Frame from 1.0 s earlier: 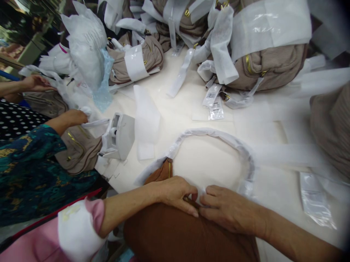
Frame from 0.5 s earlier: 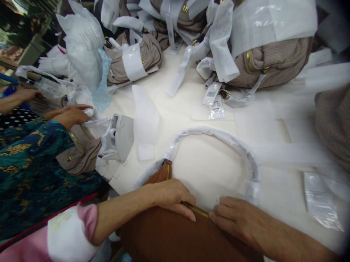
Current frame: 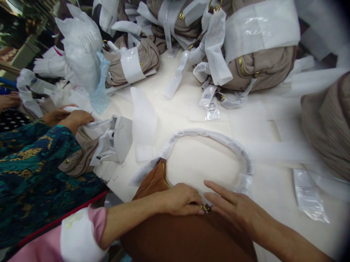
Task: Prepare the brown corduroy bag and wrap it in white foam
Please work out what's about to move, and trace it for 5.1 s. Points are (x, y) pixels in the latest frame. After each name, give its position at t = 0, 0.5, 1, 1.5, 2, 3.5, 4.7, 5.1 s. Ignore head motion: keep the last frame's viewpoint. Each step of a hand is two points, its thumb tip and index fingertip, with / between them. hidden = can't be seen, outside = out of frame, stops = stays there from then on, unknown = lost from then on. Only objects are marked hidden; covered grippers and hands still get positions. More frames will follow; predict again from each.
brown corduroy bag with foam-wrapped handle: (189, 230) (191, 234) (190, 234) (189, 234) (190, 236) (190, 233) (184, 241) (174, 245)
left hand: (204, 215)/(206, 214) (201, 208)/(200, 212) (205, 224)/(204, 213) (203, 219)/(197, 204) (201, 221)/(198, 210) (201, 218)/(197, 216) (196, 212)/(191, 211) (184, 223)/(179, 224)
right hand: (217, 207)/(205, 203) (226, 240)/(219, 228) (217, 229)/(219, 229) (205, 208)/(200, 204) (204, 212)/(203, 211) (211, 213)/(213, 214) (219, 226)/(212, 223) (225, 235)/(206, 224)

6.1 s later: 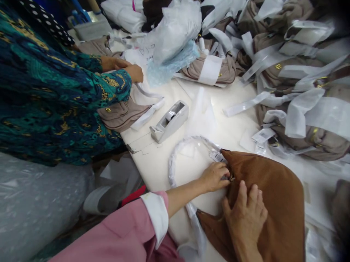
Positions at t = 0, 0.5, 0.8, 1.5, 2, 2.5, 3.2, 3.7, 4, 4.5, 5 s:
brown corduroy bag with foam-wrapped handle: (257, 211) (255, 205) (256, 207) (257, 209) (259, 209) (260, 213) (260, 216) (239, 214) (244, 225) (249, 228) (253, 226)
left hand: (230, 185)/(228, 179) (235, 187)/(235, 184) (235, 189)/(236, 184) (243, 198)/(241, 192) (245, 192)/(245, 186) (245, 193)/(247, 191) (255, 200)/(259, 199) (257, 209)/(250, 204) (265, 231)/(255, 235) (272, 240)/(266, 237) (272, 231)/(267, 230)
right hand: (228, 196)/(245, 184) (239, 203)/(248, 189) (243, 203)/(249, 191) (243, 197)/(249, 195) (244, 195)/(251, 195) (245, 196)/(252, 194) (254, 214)/(264, 223) (254, 226)/(267, 248) (255, 230)/(264, 247) (261, 234)/(268, 250) (267, 234)/(277, 252)

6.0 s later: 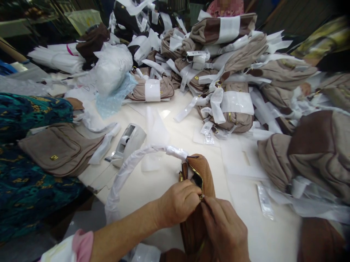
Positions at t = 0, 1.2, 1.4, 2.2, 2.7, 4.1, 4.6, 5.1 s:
brown corduroy bag with foam-wrapped handle: (198, 211) (202, 210) (201, 210) (202, 209) (201, 207) (205, 211) (190, 228) (198, 253)
left hand: (198, 201)/(197, 206) (202, 199)/(202, 199) (200, 196)/(201, 196) (204, 199)/(204, 200) (202, 198)/(205, 200) (214, 217)/(191, 189) (184, 228)/(184, 222) (211, 251)/(212, 246)
right hand: (207, 208)/(204, 199) (211, 203)/(202, 189) (211, 198)/(205, 187) (209, 185)/(207, 181) (207, 205)/(209, 198) (214, 186)/(218, 193) (222, 210)/(229, 219) (240, 241)/(229, 236)

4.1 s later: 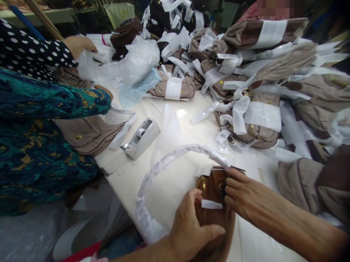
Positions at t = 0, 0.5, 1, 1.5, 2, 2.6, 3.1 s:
brown corduroy bag with foam-wrapped handle: (213, 222) (195, 234) (199, 261) outside outside outside outside
left hand: (223, 231)/(201, 196) (189, 233)/(189, 227) outside/(214, 259) (225, 257)/(222, 253) (224, 249)/(222, 248) (224, 251)/(222, 251) (223, 253)/(217, 247)
right hand: (228, 199)/(231, 208) (233, 226)/(239, 238) outside/(236, 255) outside/(230, 261) (233, 246)/(230, 248) (235, 253)/(235, 257) (236, 253)/(233, 255)

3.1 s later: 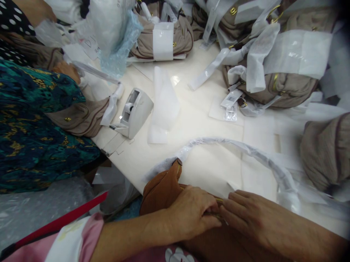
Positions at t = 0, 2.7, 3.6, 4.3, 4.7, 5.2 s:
brown corduroy bag with foam-wrapped handle: (212, 234) (199, 226) (195, 223) (197, 222) (202, 223) (201, 223)
left hand: (218, 223)/(212, 217) (192, 201)/(192, 202) (187, 205)/(190, 199) (189, 208)/(186, 203) (190, 210)/(186, 207) (191, 209)/(189, 208)
right hand: (232, 226)/(229, 224) (214, 221)/(203, 217) (196, 197)/(200, 204) (202, 199)/(196, 206) (216, 204)/(212, 211) (205, 200)/(206, 203)

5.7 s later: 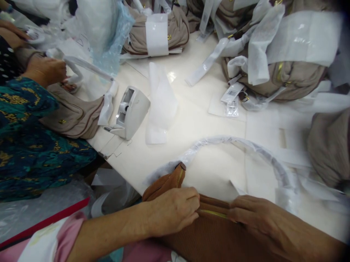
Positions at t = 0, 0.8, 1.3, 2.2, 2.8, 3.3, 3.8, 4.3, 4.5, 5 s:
brown corduroy bag with foam-wrapped handle: (212, 233) (215, 232) (192, 197) (191, 197) (187, 196) (186, 195) (188, 196) (185, 195) (186, 197) (209, 187)
left hand: (198, 219)/(196, 215) (201, 217)/(198, 212) (204, 173)/(198, 173) (214, 197)/(214, 197) (209, 192)/(209, 192) (208, 195)/(204, 193) (205, 195)/(207, 193) (207, 197)/(205, 196) (208, 200)/(205, 197) (221, 173)/(215, 170)
right hand: (245, 223)/(236, 233) (255, 225)/(249, 233) (220, 197)/(218, 202) (221, 204)/(216, 201) (215, 195)/(211, 198) (221, 209)/(222, 210) (215, 197)/(210, 198) (214, 204)/(213, 209) (217, 212)/(216, 214) (254, 178)/(246, 169)

